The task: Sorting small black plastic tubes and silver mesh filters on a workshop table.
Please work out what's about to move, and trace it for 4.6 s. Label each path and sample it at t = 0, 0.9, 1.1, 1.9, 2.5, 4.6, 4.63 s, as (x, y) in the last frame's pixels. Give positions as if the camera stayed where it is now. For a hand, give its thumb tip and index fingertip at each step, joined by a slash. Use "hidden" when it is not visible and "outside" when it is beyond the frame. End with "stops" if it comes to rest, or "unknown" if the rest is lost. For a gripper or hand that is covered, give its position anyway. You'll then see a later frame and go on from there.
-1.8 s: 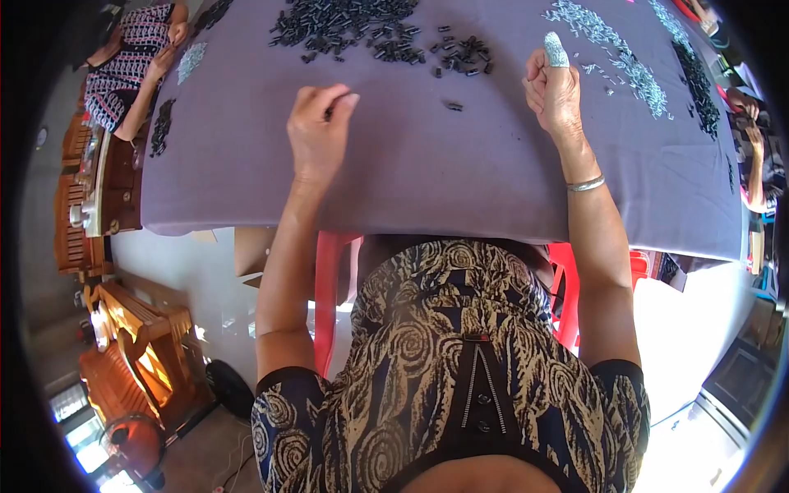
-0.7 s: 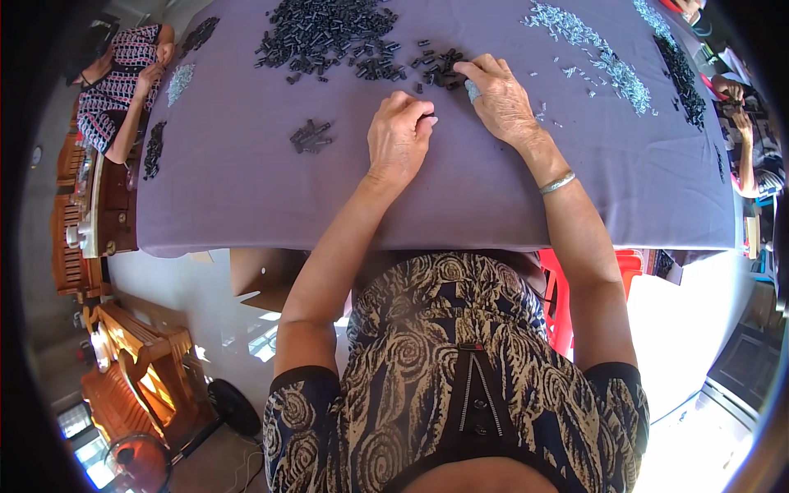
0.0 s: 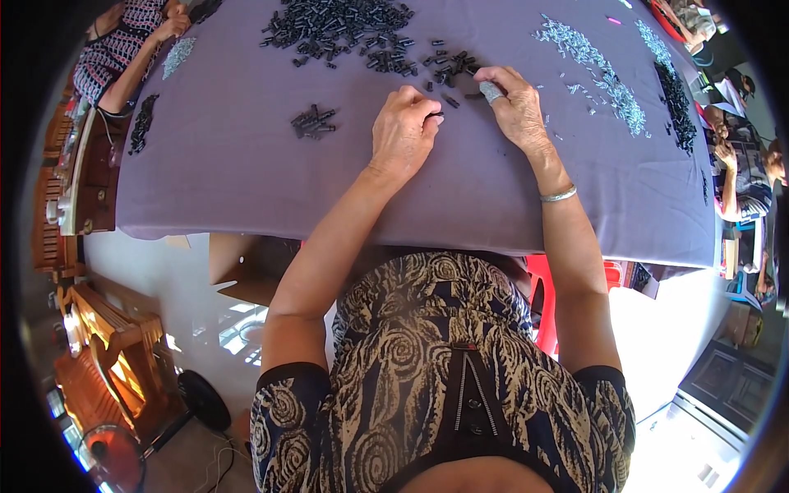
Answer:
small black plastic tube: (436, 115) (438, 102) (459, 112) (464, 118) (463, 121) (443, 101) (443, 101)
left hand: (437, 119)/(436, 109) (434, 110)/(438, 93) (452, 117)/(456, 104) (464, 127)/(465, 114) (466, 130)/(465, 117) (442, 109)/(442, 97) (443, 109)/(444, 97)
right hand: (493, 89)/(481, 77) (522, 75)/(520, 70) (573, 102)/(572, 97) (483, 109)/(482, 108) (470, 110)/(462, 105) (480, 87)/(467, 85) (480, 87)/(467, 85)

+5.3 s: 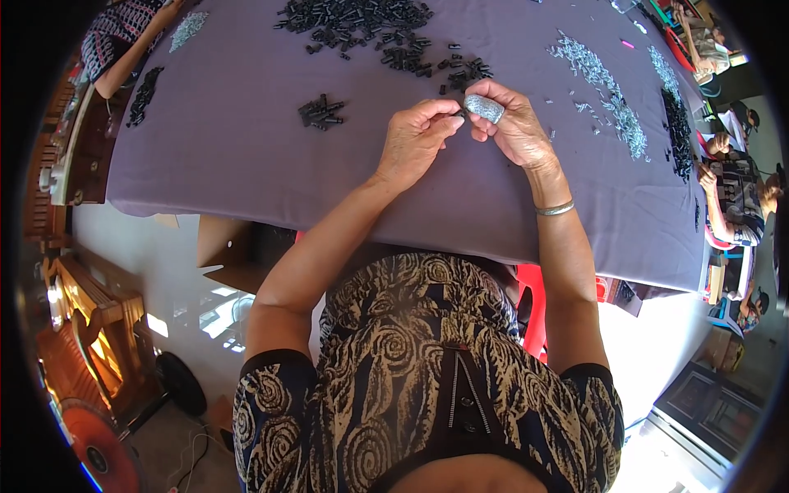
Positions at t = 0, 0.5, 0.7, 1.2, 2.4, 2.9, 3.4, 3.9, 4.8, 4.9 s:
left hand: (458, 123)/(459, 110) (460, 122)/(464, 113) (459, 123)/(466, 118) (460, 117)/(464, 107) (455, 110)/(464, 104) (458, 114)/(461, 103) (328, 95)/(323, 86) (315, 104)/(307, 95) (444, 93)/(447, 79) (446, 94)/(449, 81)
right hand: (473, 104)/(467, 101) (470, 111)/(467, 105) (469, 111)/(466, 108) (483, 88)/(469, 100) (457, 103)/(454, 133) (467, 90)/(459, 124) (408, 152)/(442, 147) (476, 96)/(467, 76) (532, 87)/(524, 70) (532, 83)/(526, 69)

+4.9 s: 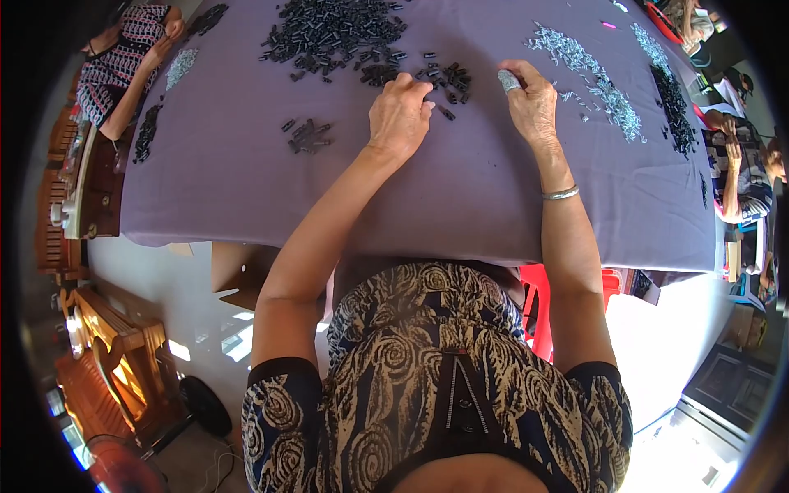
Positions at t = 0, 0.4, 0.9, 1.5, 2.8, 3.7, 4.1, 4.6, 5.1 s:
small black plastic tube: (446, 112) (446, 112) (454, 116) (458, 130) (459, 144) (397, 102) (417, 111) stops
left hand: (428, 104)/(429, 91) (425, 107)/(434, 96) (447, 121)/(457, 114) (458, 137)/(462, 127) (461, 154)/(465, 136) (403, 108)/(402, 97) (422, 118)/(421, 107) (429, 122)/(429, 111) (428, 122)/(429, 113)
right hand: (510, 80)/(503, 67) (495, 84)/(490, 74) (515, 74)/(511, 64) (549, 140)/(547, 133) (473, 133)/(471, 140) (435, 110)/(429, 104) (446, 102)/(433, 96) (444, 107)/(432, 100) (440, 111)/(429, 102)

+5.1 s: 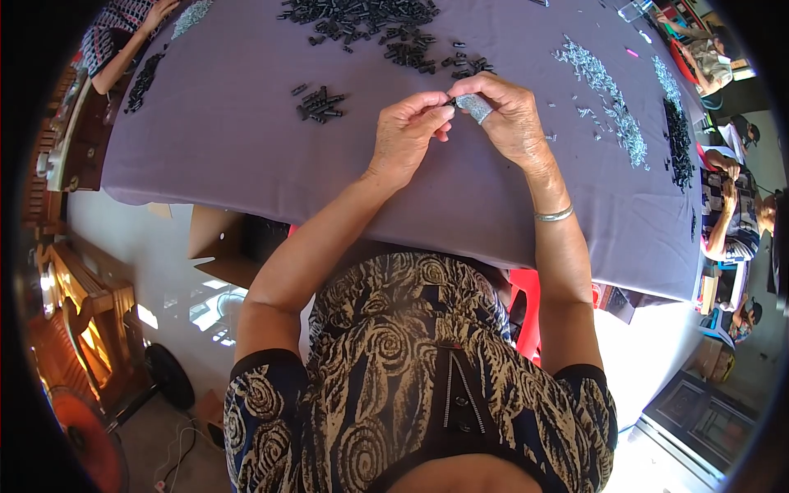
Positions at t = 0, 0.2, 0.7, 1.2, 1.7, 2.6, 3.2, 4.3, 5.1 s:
left hand: (450, 111)/(451, 102) (448, 109)/(450, 102) (449, 108)/(450, 98) (454, 111)/(452, 98) (462, 112)/(470, 95) (398, 75)/(394, 66) (288, 77)/(284, 73) (324, 100)/(320, 96) (402, 90)/(410, 76)
right hand: (465, 102)/(456, 91) (460, 102)/(450, 92) (481, 76)/(463, 84) (466, 78)/(462, 119) (461, 91)/(463, 125) (463, 84)/(452, 129) (529, 61)/(509, 103) (552, 61)/(534, 92) (481, 96)/(470, 82)

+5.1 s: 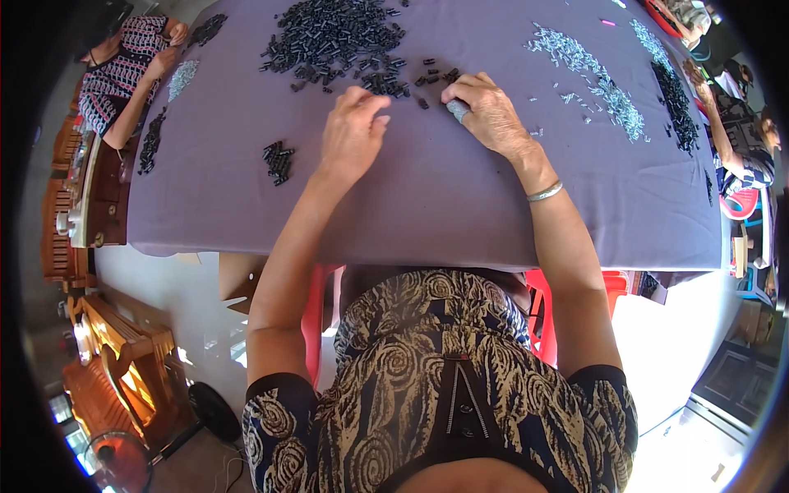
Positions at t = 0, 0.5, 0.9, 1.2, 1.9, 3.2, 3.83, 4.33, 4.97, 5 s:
small black plastic tube: hidden (401, 113) (400, 113) (404, 114) (410, 115) (445, 131) (436, 129) (444, 129) hidden hidden
left hand: (383, 118)/(387, 103) (400, 120)/(404, 104) (399, 120)/(406, 100) (400, 122)/(412, 100) (411, 117)/(407, 111) (447, 139)/(447, 126) (434, 129)/(438, 121) (436, 130)/(442, 125) (448, 147)/(452, 135) (449, 148)/(452, 136)
right hand: (461, 106)/(446, 96) (486, 92)/(482, 87) (470, 114)/(471, 109) (471, 115)/(469, 110) (548, 95)/(545, 90) (456, 118)/(452, 116) (463, 122)/(456, 118) (456, 123)/(452, 120) (453, 134)/(451, 131) (453, 133)/(451, 130)

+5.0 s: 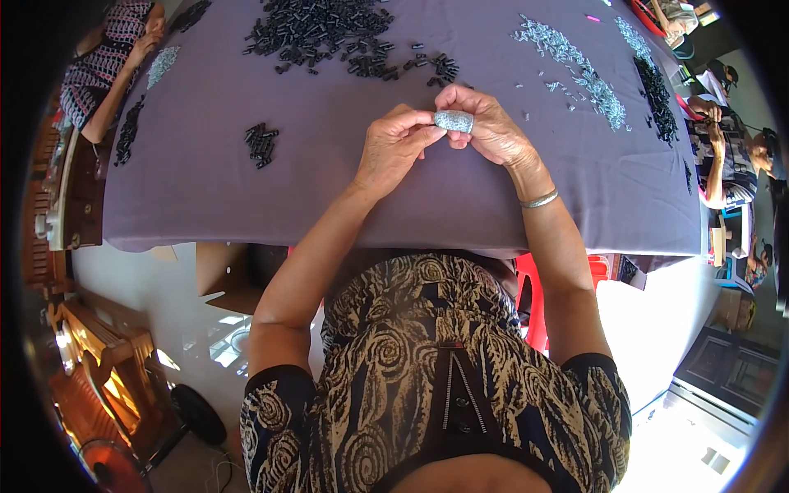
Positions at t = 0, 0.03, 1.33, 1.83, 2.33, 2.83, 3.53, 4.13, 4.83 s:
small black plastic tube: hidden hidden (428, 109) (405, 95) (417, 105) (420, 107) (424, 107) (431, 112) (425, 109)
left hand: (437, 128)/(441, 117) (437, 129)/(441, 118) (424, 115)/(431, 109) (407, 101)/(407, 92) (419, 112)/(417, 101) (423, 113)/(422, 102) (427, 115)/(427, 103) stops
right hand: (444, 115)/(441, 112) (444, 114)/(441, 112) (440, 114)/(433, 97) (509, 83)/(502, 73) (475, 89)/(470, 80) (445, 84)/(448, 76) (452, 88)/(450, 85) (447, 105)/(443, 97) (432, 102)/(430, 101)

